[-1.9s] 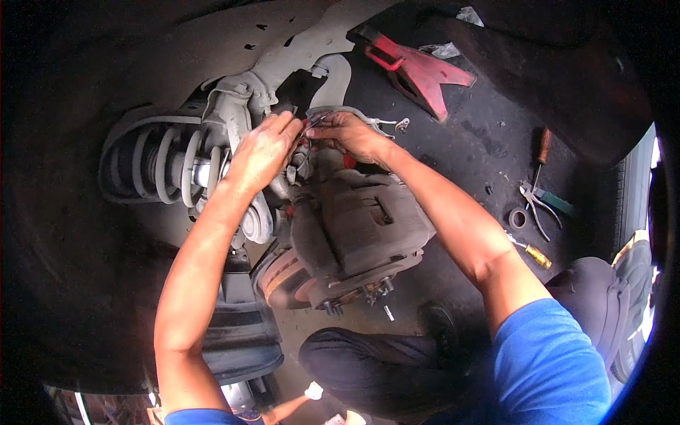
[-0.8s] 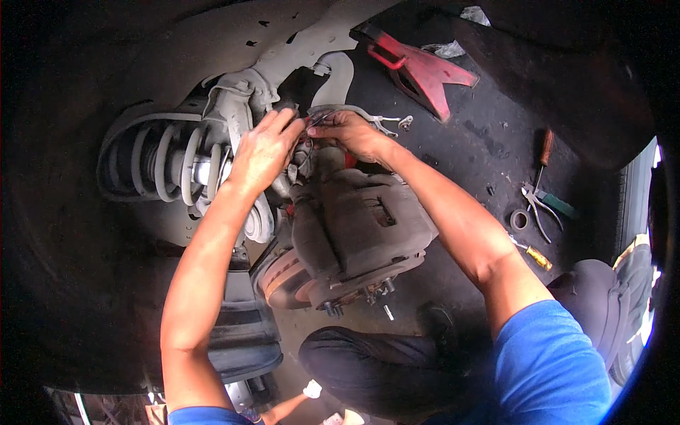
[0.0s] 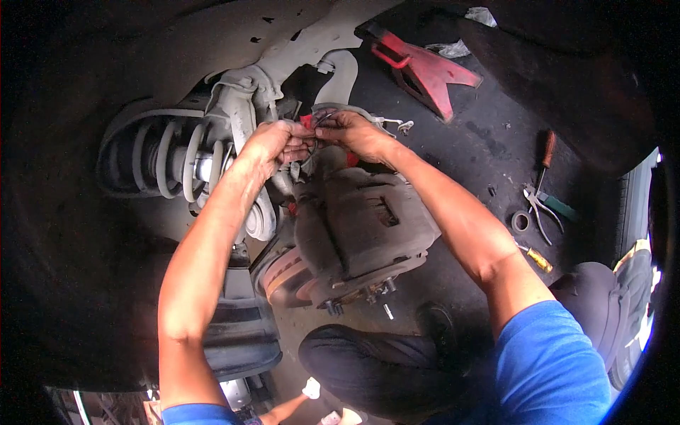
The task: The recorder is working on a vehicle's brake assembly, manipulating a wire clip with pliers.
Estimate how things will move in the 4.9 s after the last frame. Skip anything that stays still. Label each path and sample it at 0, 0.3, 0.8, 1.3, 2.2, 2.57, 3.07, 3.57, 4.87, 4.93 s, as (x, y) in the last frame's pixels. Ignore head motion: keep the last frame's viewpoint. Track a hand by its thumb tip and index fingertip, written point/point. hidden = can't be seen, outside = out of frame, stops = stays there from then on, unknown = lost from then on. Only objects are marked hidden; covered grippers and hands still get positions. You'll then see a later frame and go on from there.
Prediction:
left hand: (307, 129)/(310, 132) (303, 137)/(297, 129) (306, 129)/(305, 121) (306, 124)/(311, 129) (302, 130)/(299, 125) (313, 133)/(310, 128) (319, 129)/(313, 128) stops
right hand: (314, 133)/(308, 131) (312, 130)/(306, 128) (312, 129)/(306, 127) (314, 127)/(307, 126) (314, 128)/(307, 124) (317, 122)/(310, 122) (327, 142)/(324, 150) (336, 122)/(337, 122) (329, 129)/(331, 124) (328, 131)/(331, 125)

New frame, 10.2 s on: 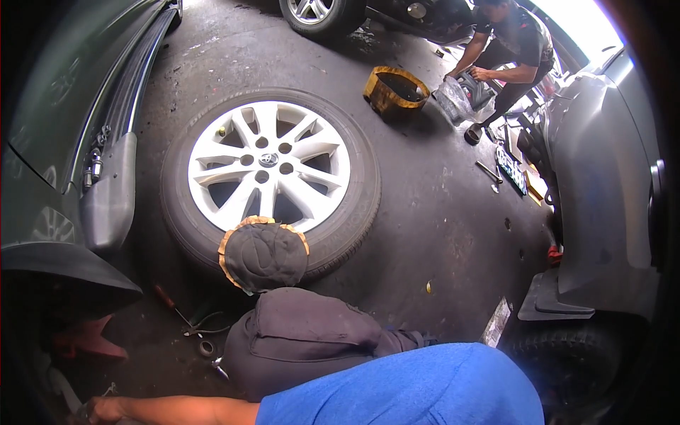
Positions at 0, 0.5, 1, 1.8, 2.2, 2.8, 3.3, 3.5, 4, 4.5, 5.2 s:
right hand: (89, 420)/(86, 422) (89, 416)/(86, 419) (97, 416)/(94, 420) (86, 400)/(90, 406) (94, 416)/(95, 416) (90, 416)/(93, 419) (90, 415)/(84, 405) (93, 419)/(82, 407) (89, 423)/(85, 415) (88, 423)/(84, 417) unknown

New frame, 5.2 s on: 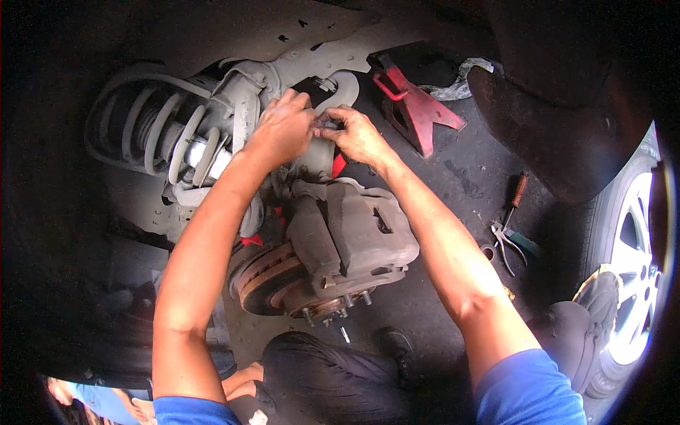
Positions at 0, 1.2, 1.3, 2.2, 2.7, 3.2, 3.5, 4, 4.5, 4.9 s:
metal cutting pliers: (504, 241) (504, 241) (504, 241) (504, 241) (504, 241) (504, 241) (504, 237) (505, 233) (361, 125) (358, 122)
left hand: (310, 128)/(309, 117) (316, 131)/(315, 131) (314, 130)/(314, 133) (319, 133)/(313, 135) (321, 131)/(316, 134) (316, 123)/(316, 126) (316, 130)/(314, 131) (320, 133)/(320, 133) stops
right hand: (317, 133)/(319, 120) (324, 134)/(325, 128) (323, 134)/(325, 127) (328, 135)/(327, 122) (325, 127)/(332, 116) (439, 177)/(438, 169) (511, 252)/(512, 240) (501, 247)/(510, 238) (401, 132)/(376, 109) (385, 127)/(371, 106)

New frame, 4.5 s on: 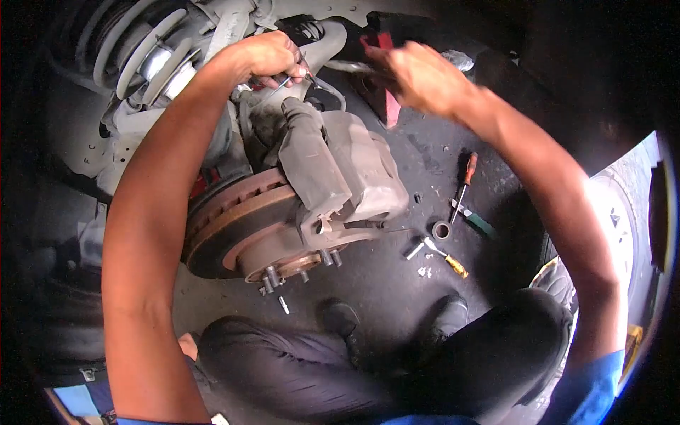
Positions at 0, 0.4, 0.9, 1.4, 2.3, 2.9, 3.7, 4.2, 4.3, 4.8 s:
metal cutting pliers: (357, 68) (350, 67) (341, 65) (337, 66) stops
right hand: (396, 87)/(374, 59) (375, 80)/(366, 56) (374, 75)/(352, 52) (368, 73)/(351, 52) (349, 73)/(348, 59) (350, 72)/(347, 56) (343, 74)/(349, 56) (339, 83)/(363, 75) (342, 83)/(364, 74) (332, 84)/(362, 81)

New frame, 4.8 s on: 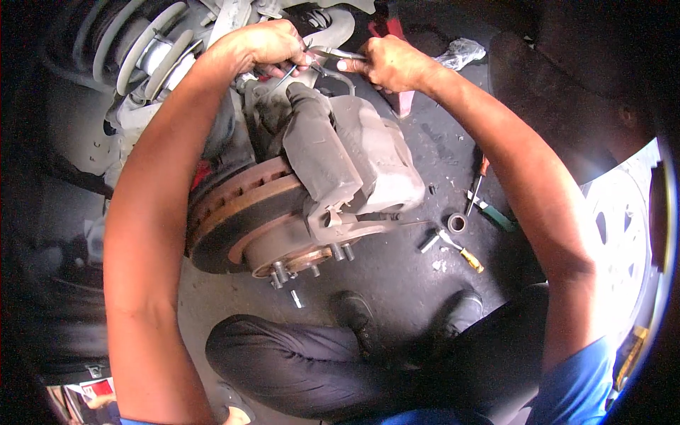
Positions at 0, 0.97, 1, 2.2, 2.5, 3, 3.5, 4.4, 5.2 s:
thin wire with grey sheath: (314, 65) (314, 68) (313, 69) (313, 57) (313, 56) (311, 54) (311, 56) (310, 54) (325, 52)
metal cutting pliers: (343, 54) (475, 172) stops
left hand: (307, 63)/(302, 68) (304, 61)/(304, 65) (305, 61)/(304, 65) (309, 72)/(302, 64) (306, 74)/(302, 65) (303, 66)/(298, 60) (301, 66)/(300, 61) (300, 54)/(298, 51) (306, 57)/(301, 63)
right hand: (341, 71)/(372, 68) (326, 74)/(319, 65) (327, 77)/(320, 67) (323, 56)/(322, 44) (323, 56)/(322, 43) (323, 56)/(320, 44) (322, 57)/(320, 45) (322, 55)/(320, 44) (328, 54)/(321, 42)

